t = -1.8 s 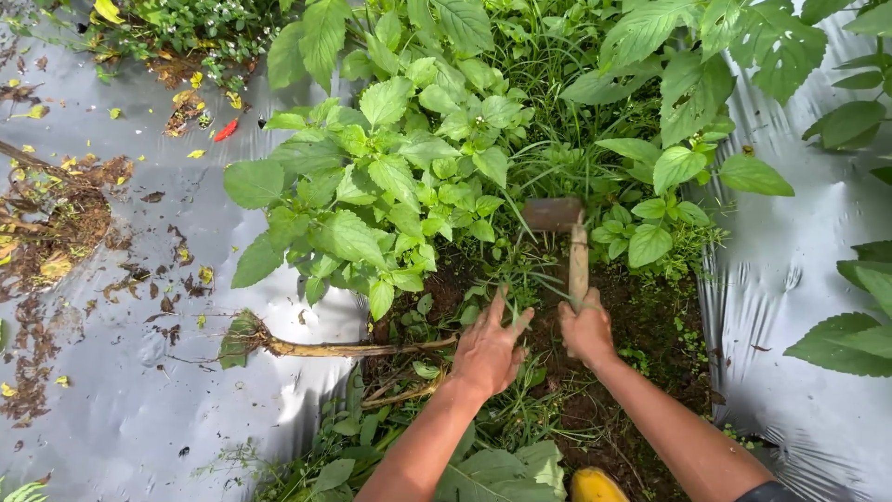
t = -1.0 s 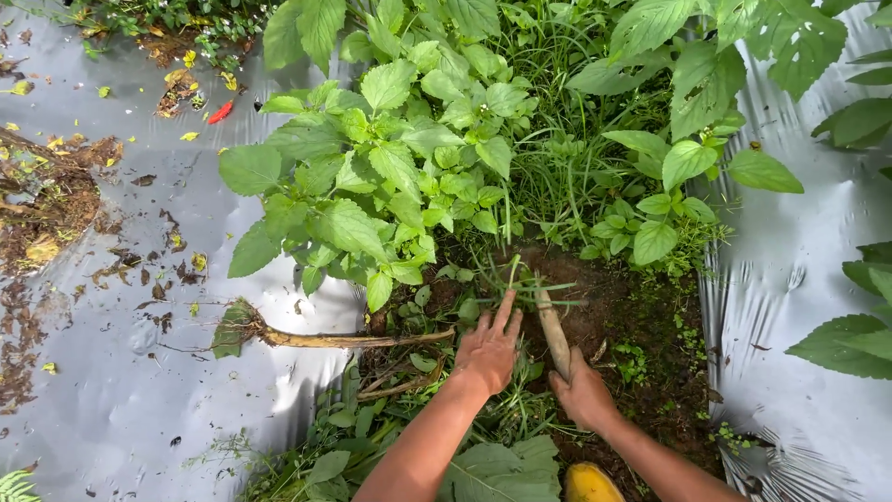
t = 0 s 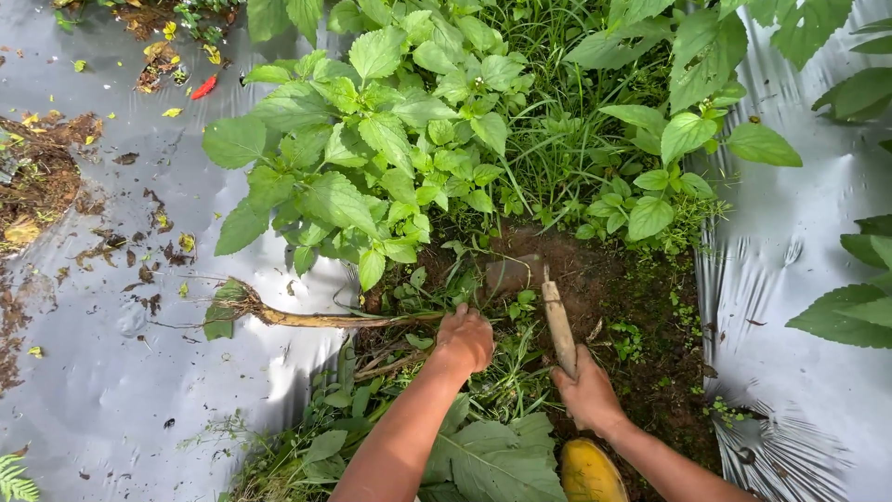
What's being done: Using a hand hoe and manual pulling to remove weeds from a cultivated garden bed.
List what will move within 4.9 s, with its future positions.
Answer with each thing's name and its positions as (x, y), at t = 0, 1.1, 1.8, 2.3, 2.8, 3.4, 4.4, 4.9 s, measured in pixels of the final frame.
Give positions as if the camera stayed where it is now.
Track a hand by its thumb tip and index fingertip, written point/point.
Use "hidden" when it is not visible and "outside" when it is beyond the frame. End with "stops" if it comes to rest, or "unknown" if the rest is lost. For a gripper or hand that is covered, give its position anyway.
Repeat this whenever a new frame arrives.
hand hoe with wooden handle: (552, 300) (585, 345) (574, 347) (580, 281) (562, 290) (621, 300) (633, 320) (614, 341)
uprooted woody stalk with roots: (323, 321) (323, 321) (323, 321) (333, 300) (351, 303) stops
clump of cut grassy weeds: (498, 363) (514, 374) (510, 371) (510, 371) (510, 371) (510, 371) (510, 371) (539, 380)
left hand: (476, 355)/(482, 319) (491, 364)/(501, 334) (460, 294)/(483, 282) (426, 355)/(443, 349) (473, 318)/(476, 310) (490, 304)/(496, 319) (523, 335)/(528, 344) (571, 355)/(554, 346)
right hand: (555, 366)/(574, 342) (570, 415)/(579, 410) (568, 418)/(579, 407) (570, 355)/(580, 352) (560, 361)/(579, 344) (600, 367)/(615, 362) (614, 393)/(630, 392) (608, 422)/(623, 402)

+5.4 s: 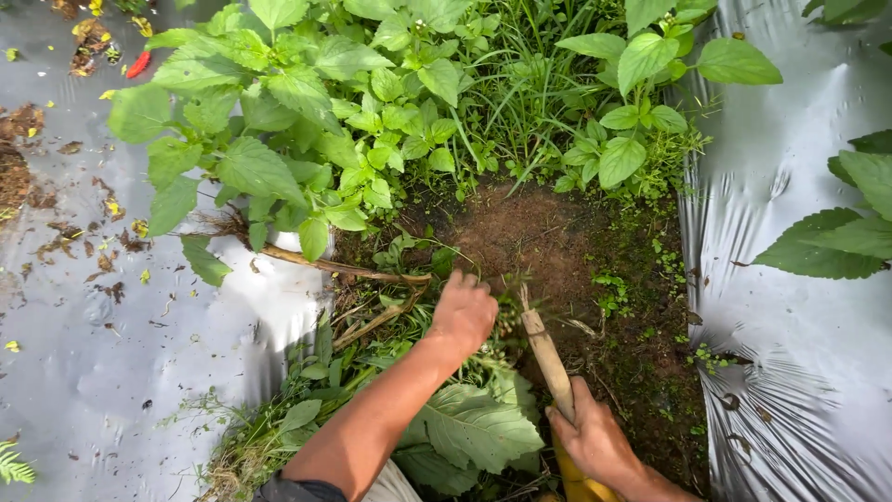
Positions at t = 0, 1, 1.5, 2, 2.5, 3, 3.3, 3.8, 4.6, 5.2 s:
hand hoe with wooden handle: (535, 329) (527, 187) (501, 187) (474, 203) (465, 200) (475, 281) (507, 206) (501, 204) (480, 172) (453, 196)
clump of cut grassy weeds: (481, 356) (455, 322) (439, 317) stops
left hand: (468, 334)/(479, 315) (433, 318)/(425, 317) (436, 295)/(419, 272) (431, 299)/(412, 279) (433, 294)/(424, 293) (423, 297)/(441, 260) (437, 318)/(433, 275) (439, 310)/(432, 276) (427, 301)/(434, 275) (435, 300)/(436, 275)
right hand: (549, 413)/(562, 408) (510, 256)/(523, 255) (494, 252)/(510, 247) (489, 263)/(503, 256) (480, 264)/(493, 255) (500, 353)/(505, 335) (504, 282)/(514, 274) (495, 279)/(512, 269) (473, 239)/(488, 238) (460, 260)/(477, 252)

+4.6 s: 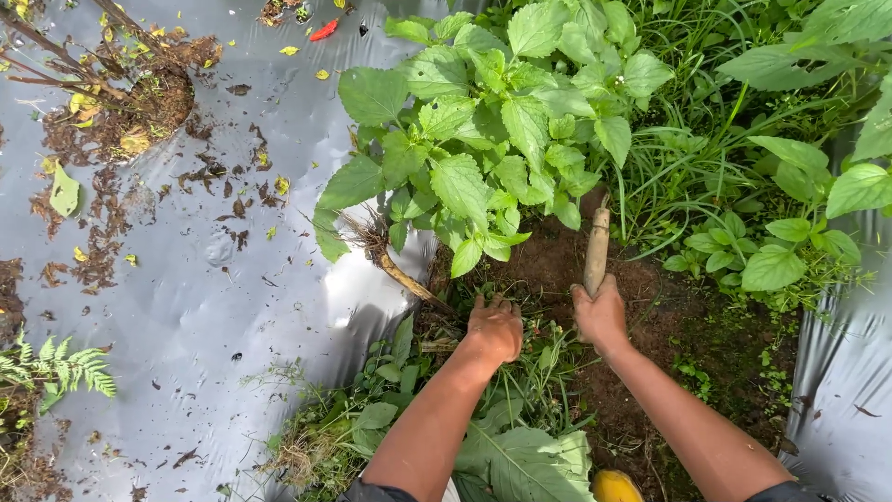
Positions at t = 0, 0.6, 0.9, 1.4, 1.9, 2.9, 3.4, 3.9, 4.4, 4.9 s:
hand hoe with wooden handle: (601, 227) (563, 241) (572, 227) (550, 237) (585, 236) (555, 327) (726, 283) (703, 271) stops
left hand: (505, 334)/(513, 309) (511, 334)/(514, 308) (511, 334)/(513, 311) (509, 336)/(512, 312) (514, 336)/(512, 311) (522, 356)/(520, 332) (566, 328)/(563, 310) (610, 243)/(628, 222) (596, 269)/(593, 272) (593, 279)/(590, 281)
right hand: (573, 289)/(585, 292) (552, 305)/(567, 301) (550, 291)/(560, 290) (547, 294)/(553, 295) (560, 304)/(571, 301) (558, 400)/(579, 371) (670, 336)/(682, 342) (673, 330)/(695, 329) (676, 316)/(688, 320) (679, 318)/(692, 322)

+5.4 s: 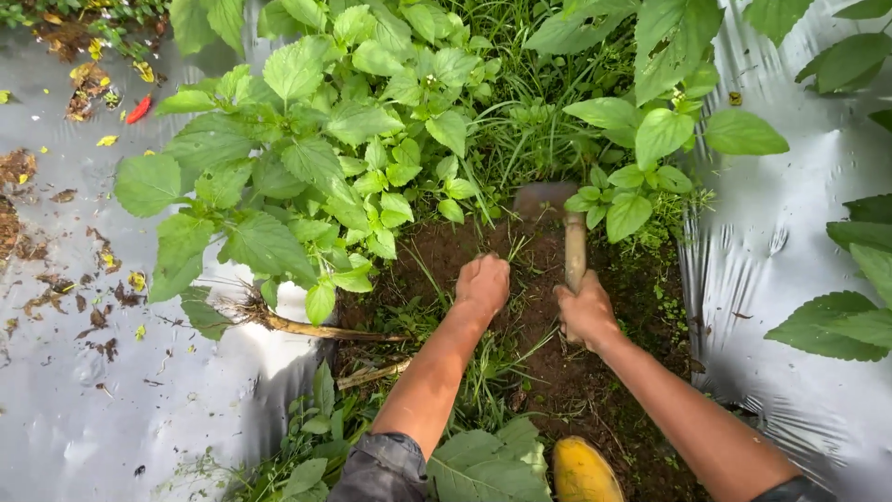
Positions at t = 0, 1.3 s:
hand hoe with wooden handle: (574, 233) (556, 279)
left hand: (495, 286)/(492, 289) (451, 363)/(467, 322)
right hand: (562, 292)/(578, 289) (543, 352)/(550, 341)

